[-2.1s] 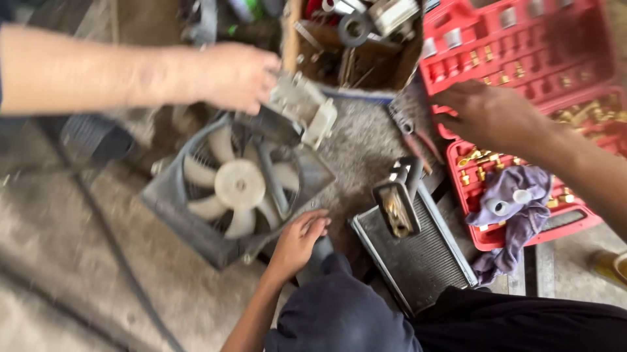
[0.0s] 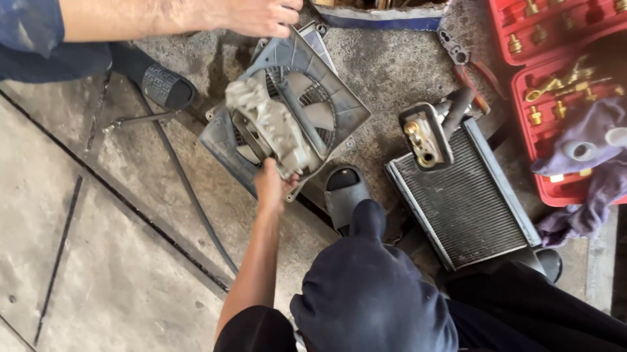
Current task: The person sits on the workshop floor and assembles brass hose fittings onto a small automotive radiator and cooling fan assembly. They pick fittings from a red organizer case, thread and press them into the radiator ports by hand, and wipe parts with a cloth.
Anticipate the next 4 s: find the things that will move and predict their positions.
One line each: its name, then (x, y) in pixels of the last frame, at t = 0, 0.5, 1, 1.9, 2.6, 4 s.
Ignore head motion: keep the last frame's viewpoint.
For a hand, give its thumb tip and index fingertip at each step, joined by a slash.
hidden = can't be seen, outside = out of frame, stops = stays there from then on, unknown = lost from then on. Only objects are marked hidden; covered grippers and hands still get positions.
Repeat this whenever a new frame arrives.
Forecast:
small radiator core with pipes: (460, 196) (460, 196) (460, 196) (460, 196) (475, 215) (609, 245)
white plastic housing: (268, 125) (285, 112) stops
silver fitting with round head: hidden hidden (358, 42) (527, 143) (536, 168) outside
left hand: (272, 156)/(286, 161) (334, 37)/(324, 31) (357, 52)/(351, 40) (445, 179)/(469, 96) (505, 99)/(541, 122) outside

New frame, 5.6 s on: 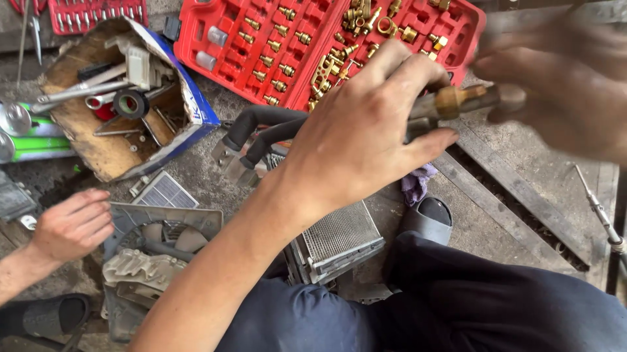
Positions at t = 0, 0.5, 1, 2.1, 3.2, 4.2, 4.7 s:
small radiator core with pipes: (333, 230) (297, 253) (292, 244) (287, 246) (294, 251) (308, 243) (281, 231)
silver fitting with round head: (500, 98) hidden hidden (539, 86) (528, 93) hidden hidden
left hand: (454, 135)/(439, 82) (438, 126)/(403, 58) (429, 167)/(403, 73) (417, 184)/(406, 91) (419, 133)/(421, 78) (426, 122)/(426, 66) (275, 180)/(265, 140)

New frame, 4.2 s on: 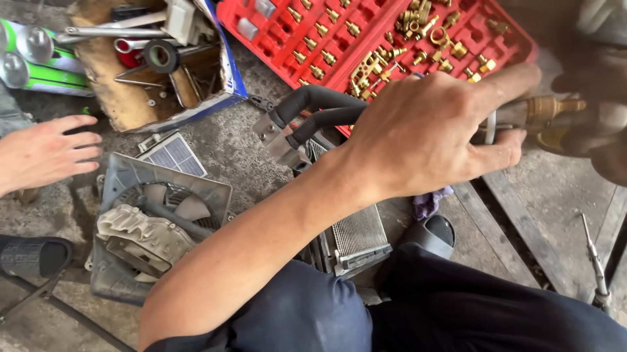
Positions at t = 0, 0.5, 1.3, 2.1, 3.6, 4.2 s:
small radiator core with pipes: (353, 230) (320, 210) (268, 200) (294, 190) (282, 189) (282, 189)
left hand: (519, 139)/(535, 86) (348, 159)/(347, 118) (179, 217)/(183, 170) (168, 188)/(178, 157) (409, 156)/(403, 134) (406, 138)/(399, 131)

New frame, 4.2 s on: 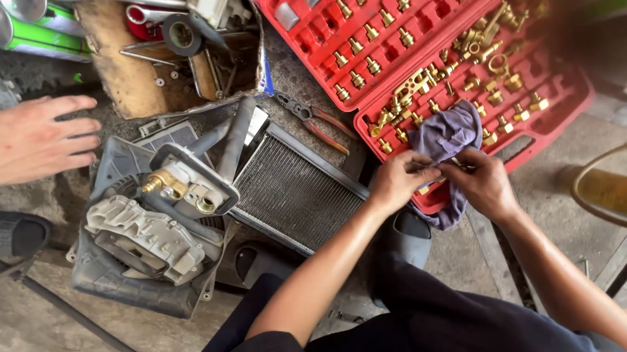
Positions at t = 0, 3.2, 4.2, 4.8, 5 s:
small radiator core with pipes: (289, 191) (289, 191) (308, 203) (307, 209) (309, 211)
purple cloth: (448, 142) hidden (149, 180) stops
left hand: (436, 175)/(428, 165) (224, 246)/(237, 224) (183, 162)/(167, 137) (184, 158)/(169, 142) (188, 158)/(172, 141)

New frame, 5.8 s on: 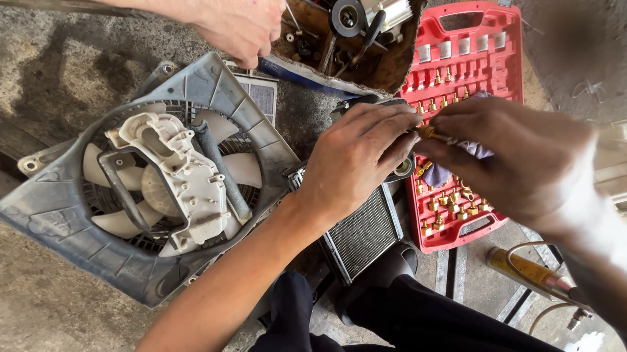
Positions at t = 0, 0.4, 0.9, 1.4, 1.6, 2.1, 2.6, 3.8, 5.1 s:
small radiator core with pipes: (361, 230) (358, 232) (361, 229) (384, 232) (407, 258) (415, 262) (412, 264) (389, 229) (373, 229)
left hand: (413, 146)/(413, 117) (411, 151)/(417, 123) (421, 147)/(413, 128) (396, 145)/(409, 130) (396, 135)/(402, 121) (409, 144)/(416, 126) (408, 149)/(413, 128) (417, 150)/(420, 124) (411, 147)/(407, 122)
right hand: (423, 144)/(447, 126) (415, 148)/(441, 123) (431, 165)/(432, 130) (435, 157)/(436, 148) (446, 180)/(447, 143) (459, 169)/(461, 137) (461, 168)/(457, 136) (461, 185)/(446, 141) (446, 167)/(433, 134)

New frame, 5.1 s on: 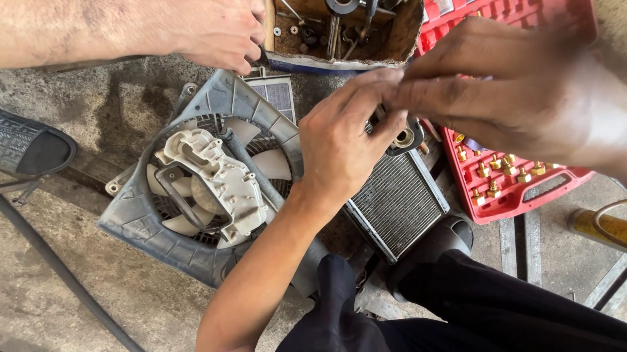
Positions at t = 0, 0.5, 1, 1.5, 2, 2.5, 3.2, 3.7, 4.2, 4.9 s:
small radiator core with pipes: (394, 200) (399, 196) (401, 197) (388, 182) stops
silver fitting with round head: hidden hidden hidden hidden hidden (494, 68) (500, 245) (478, 237) (473, 236) (475, 217)
small yellow-handled screwdriver: hidden hidden (446, 65) hidden hidden hidden (557, 243) (533, 229) (530, 230) (542, 216)
left hand: (406, 110)/(394, 86) (403, 106)/(396, 82) (397, 106)/(391, 93) (340, 129)/(338, 113) (311, 158)/(316, 137) (452, 264)/(471, 261) (497, 214)/(485, 225) (476, 207)/(465, 225) (465, 203)/(453, 227) (468, 195)/(456, 212)
right hand: (423, 122)/(391, 91) (425, 112)/(406, 81) (453, 78)/(441, 51) unknown

